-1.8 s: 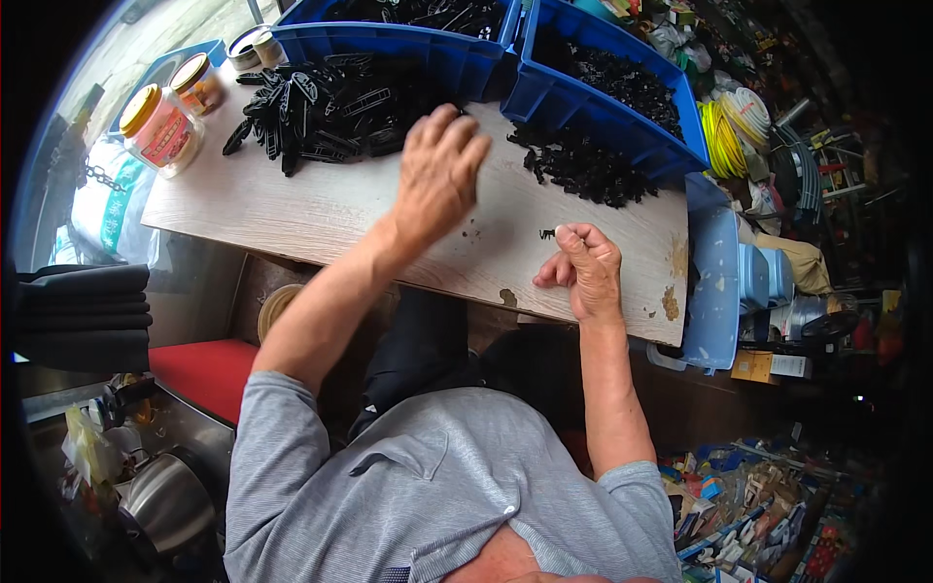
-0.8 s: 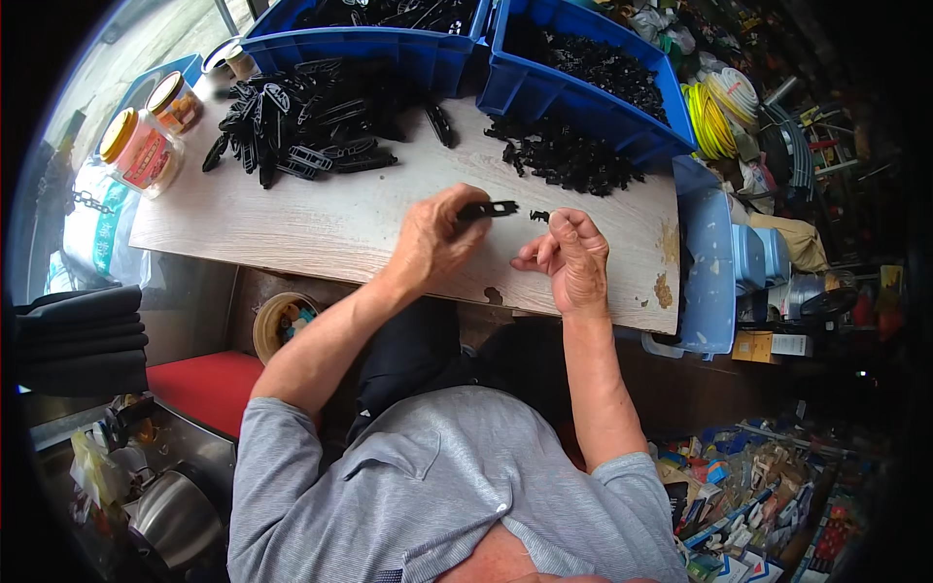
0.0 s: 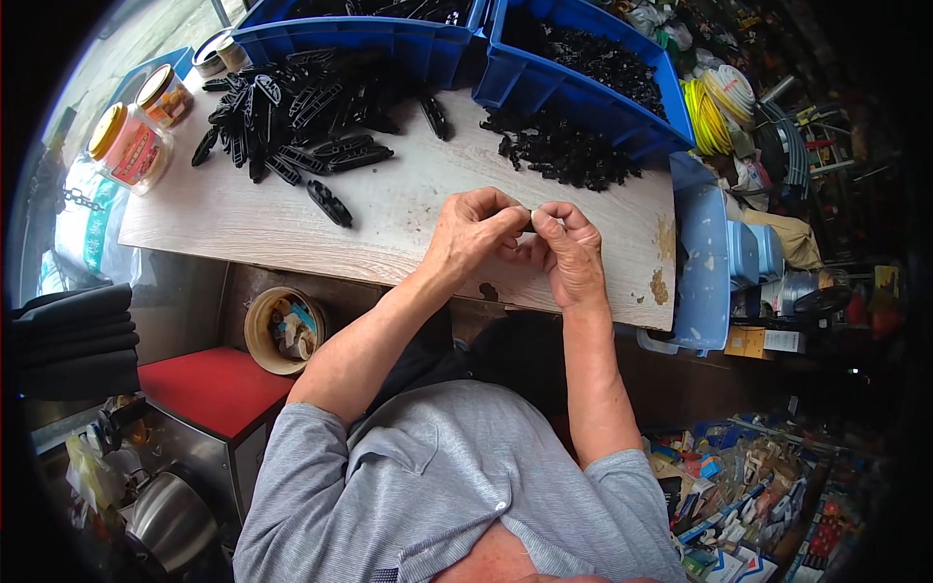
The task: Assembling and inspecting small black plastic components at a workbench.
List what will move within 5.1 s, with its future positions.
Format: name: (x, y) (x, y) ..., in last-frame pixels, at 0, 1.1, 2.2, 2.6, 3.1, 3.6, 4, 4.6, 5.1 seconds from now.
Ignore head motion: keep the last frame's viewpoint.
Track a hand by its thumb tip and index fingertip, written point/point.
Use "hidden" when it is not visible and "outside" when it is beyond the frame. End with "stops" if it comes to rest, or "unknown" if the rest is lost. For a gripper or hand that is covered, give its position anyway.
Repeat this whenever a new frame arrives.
long black plastic clip: (329, 203) (329, 203) (329, 203) (329, 203) (329, 203) (353, 201) (371, 201) (507, 229) (521, 229)
small black plastic piece with spring: hidden hidden hidden (539, 208) (536, 214) (539, 224) (538, 221) (530, 224) hidden
left hand: (522, 211)/(522, 219) (523, 218)/(526, 222) (541, 183)/(534, 184) (523, 206)/(529, 220) (521, 205)/(530, 220) (356, 225)/(364, 187) (359, 221)/(359, 197) (518, 240)/(518, 226) (512, 217)/(512, 223)
right hand: (540, 215)/(539, 213) (538, 218)/(545, 246) (569, 206)/(564, 201) (541, 218)/(540, 215) (542, 220)/(543, 204) (555, 220)/(550, 220) (555, 217)/(549, 217) (543, 219)/(543, 214) (535, 221)/(534, 216)

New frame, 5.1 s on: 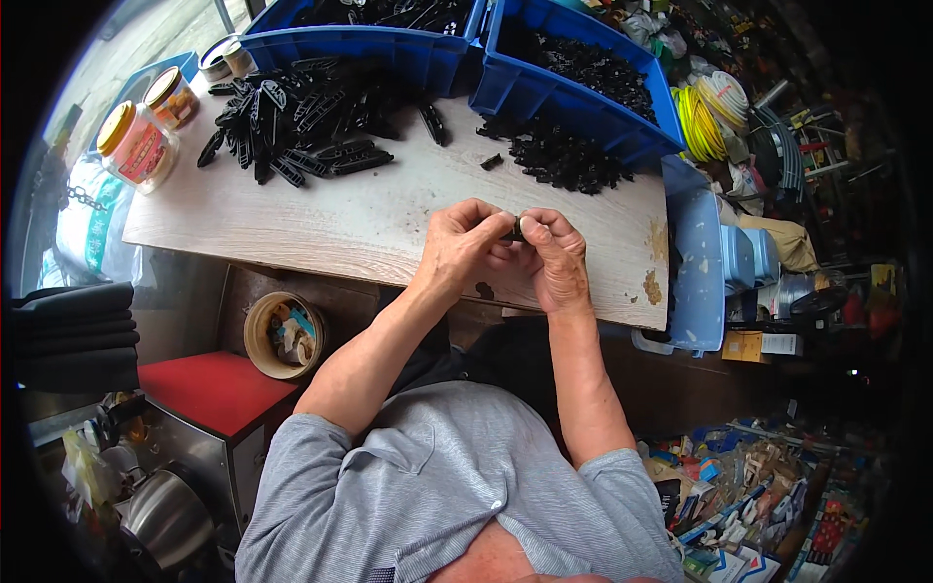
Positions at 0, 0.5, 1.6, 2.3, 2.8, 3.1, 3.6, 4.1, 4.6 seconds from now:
long black plastic clip: (362, 162) (362, 162) (362, 162) (374, 160) (369, 158) (376, 174) (498, 228) (521, 229) (519, 224)
small black plastic piece with spring: (491, 162) (491, 162) (512, 209) (515, 221) (516, 221) (518, 220) (523, 224) hidden hidden
left hand: (506, 219)/(506, 225) (502, 211)/(500, 213) (495, 220)/(497, 211) (364, 165)/(361, 156) (365, 165)/(359, 157) (371, 182)/(359, 173) (508, 240)/(502, 225) (518, 221)/(517, 225) (509, 218)/(507, 224)
right hand: (528, 222)/(527, 218) (534, 222)/(536, 249) (527, 220)/(522, 210) (529, 219)/(526, 220) (533, 216)/(529, 218) (535, 217)/(531, 218) (538, 221)/(533, 215) (534, 222)/(533, 216) (530, 214)/(523, 230)

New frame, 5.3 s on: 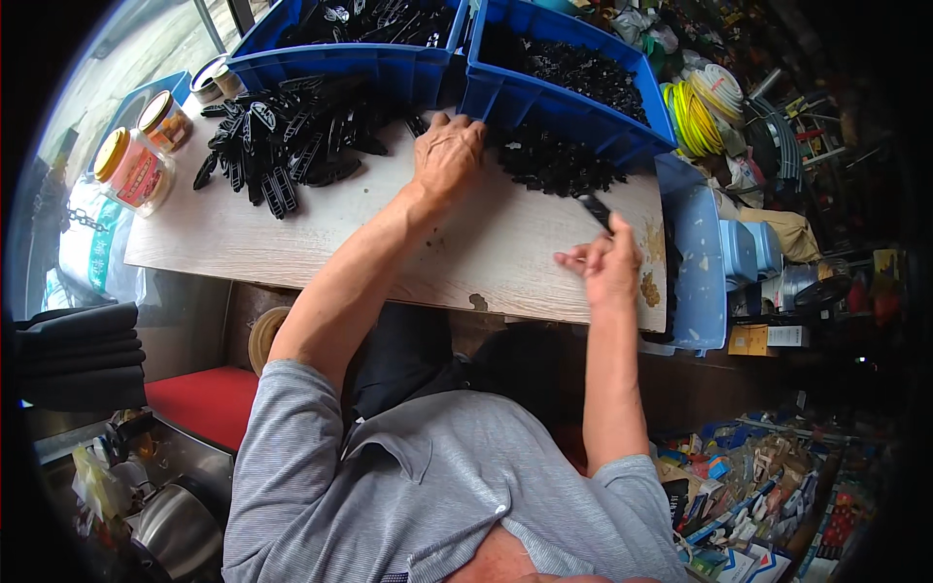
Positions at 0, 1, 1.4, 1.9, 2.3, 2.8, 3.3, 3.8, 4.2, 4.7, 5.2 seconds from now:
long black plastic clip: (415, 125) (415, 125) (437, 151) (479, 220) (500, 232) (513, 233) (515, 238) hidden hidden hidden hidden
long black plastic clip: hidden (334, 171) (334, 171) (334, 171) (334, 171) (334, 171) (334, 171) (334, 171) (334, 171) (334, 171) (382, 171)
left hand: (477, 143)/(476, 134) (480, 193)/(484, 172) (439, 180)/(440, 169) (468, 234)/(466, 214) (510, 242)/(512, 229) (509, 223)/(507, 230) (493, 187)/(486, 179) (469, 156)/(471, 144) (495, 210)/(495, 214) (495, 215)/(495, 220) (346, 188)/(341, 161)
right hand: (615, 214)/(600, 233) (540, 226)/(536, 229) (547, 224)/(542, 225) (543, 222)/(539, 219) (533, 228)/(532, 224) (530, 221)/(526, 222) (544, 230)/(546, 251) (675, 231)/(660, 237) (532, 218)/(527, 213) (510, 224)/(507, 215) (518, 221)/(517, 225)

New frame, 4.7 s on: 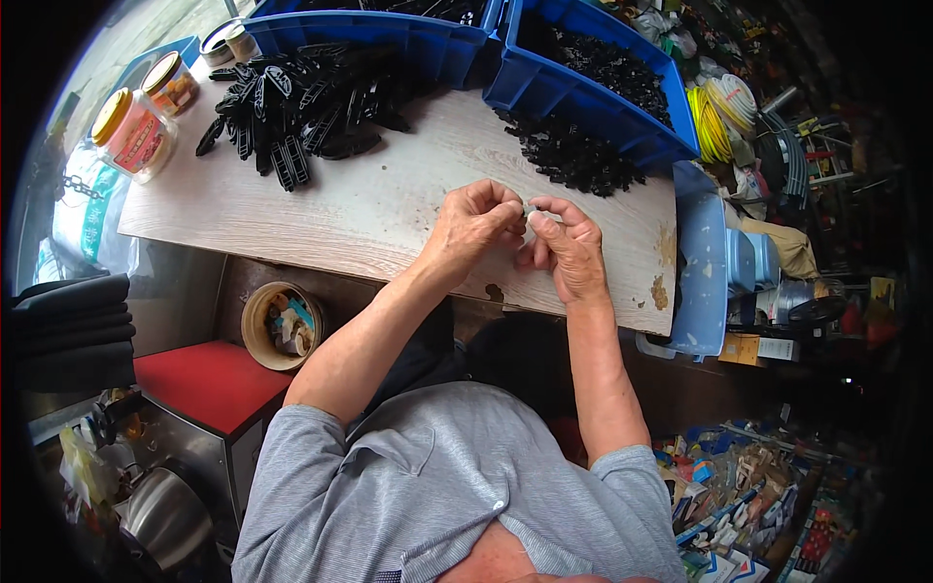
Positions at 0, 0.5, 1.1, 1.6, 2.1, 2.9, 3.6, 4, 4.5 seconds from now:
long black plastic clip: (351, 144) (404, 149) (468, 159) (470, 172) (500, 210) (540, 227) (555, 221) (679, 234) hidden
left hand: (519, 206)/(518, 211) (365, 163)/(362, 134) (459, 211)/(469, 189) (459, 187)/(456, 176) (496, 220)/(492, 201) (539, 213)/(538, 220) (519, 148)/(516, 134) (500, 126)/(508, 120) (498, 168)/(499, 168)
right hand: (535, 216)/(531, 207) (542, 213)/(540, 218) (544, 212)/(544, 216) (548, 211)/(545, 213) (560, 209)/(553, 210) (555, 218)/(555, 214) (573, 217)/(574, 243) (693, 237)/(673, 245) (590, 210)/(585, 210)

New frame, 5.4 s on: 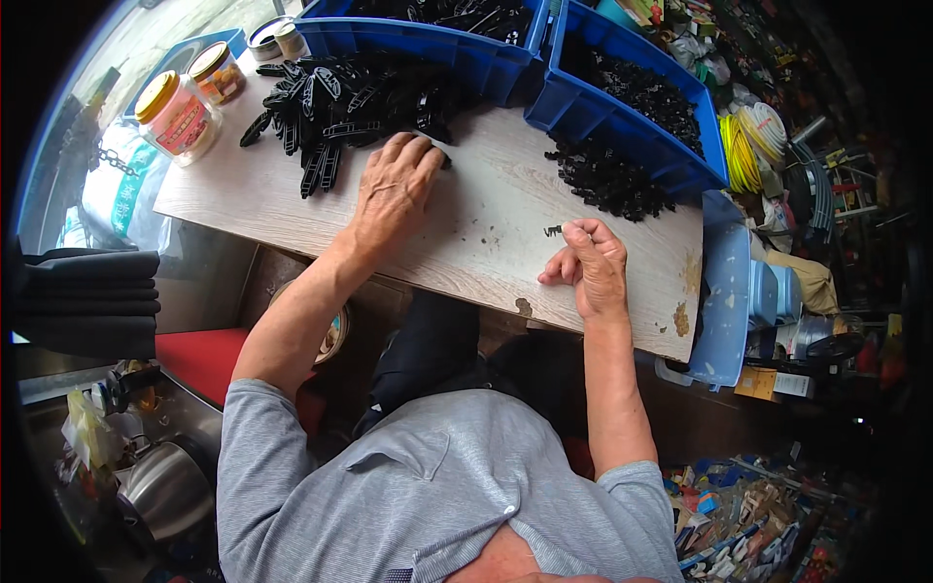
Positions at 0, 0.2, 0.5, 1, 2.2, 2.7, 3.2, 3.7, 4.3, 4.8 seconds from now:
long black plastic clip: (442, 162) (470, 173) (493, 181) (467, 185) (547, 243) (656, 234) hidden hidden hidden hidden
long black plastic clip: hidden hidden hidden hidden (431, 129) (431, 129) (431, 129) (431, 129) (426, 140) (421, 149)
small black plastic piece with spring: hidden hidden hidden hidden hidden hidden (544, 172) (551, 221) (552, 231) (553, 232)
left hand: (429, 176)/(440, 153) (447, 190)/(471, 152) (479, 195)/(486, 173) (466, 201)/(463, 184) (541, 228)/(542, 235) (552, 162)/(550, 151) (538, 176)/(538, 173) (544, 218)/(539, 213) (430, 173)/(428, 147) (411, 176)/(408, 159)
right hand: (569, 225)/(568, 229) (571, 226)/(569, 229) (572, 227)/(570, 230) (576, 225)/(573, 226) (557, 233)/(556, 253) (670, 241)/(652, 253) (644, 242)/(639, 247) (563, 223)/(560, 219) (566, 224)/(564, 226) (569, 225)/(566, 225)

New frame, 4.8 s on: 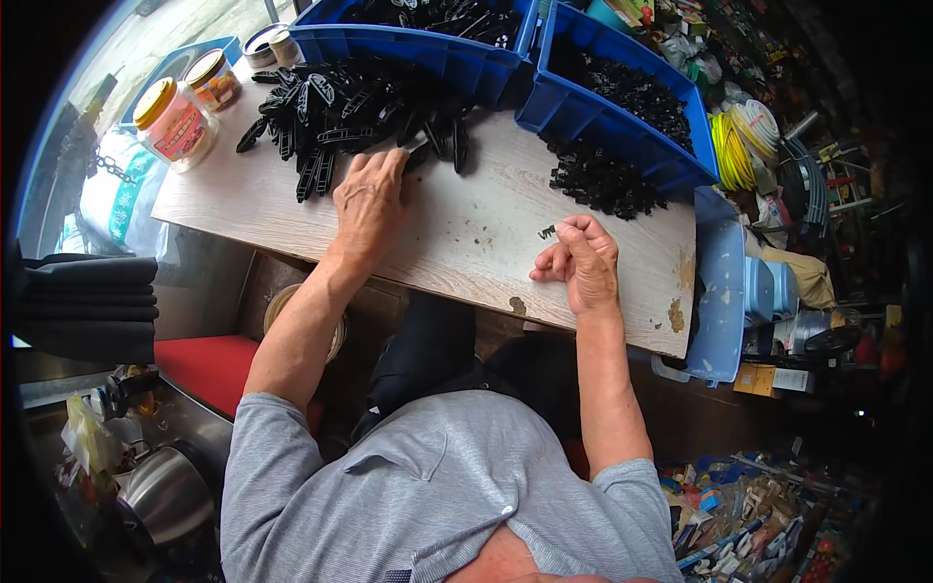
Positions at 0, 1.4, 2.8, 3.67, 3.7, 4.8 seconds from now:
long black plastic clip: (415, 153) (541, 241) (529, 243) (538, 257) (541, 257) hidden
left hand: (406, 180)/(403, 163) (536, 229)/(536, 235) (539, 255)/(542, 239) (530, 242)/(533, 248) (532, 242)/(535, 249) (535, 206)/(543, 197)
right hand: (562, 224)/(560, 225) (559, 230)/(557, 228) (557, 241)/(557, 233) (549, 244)/(549, 268) (550, 244)/(548, 267) (616, 244)/(615, 246)

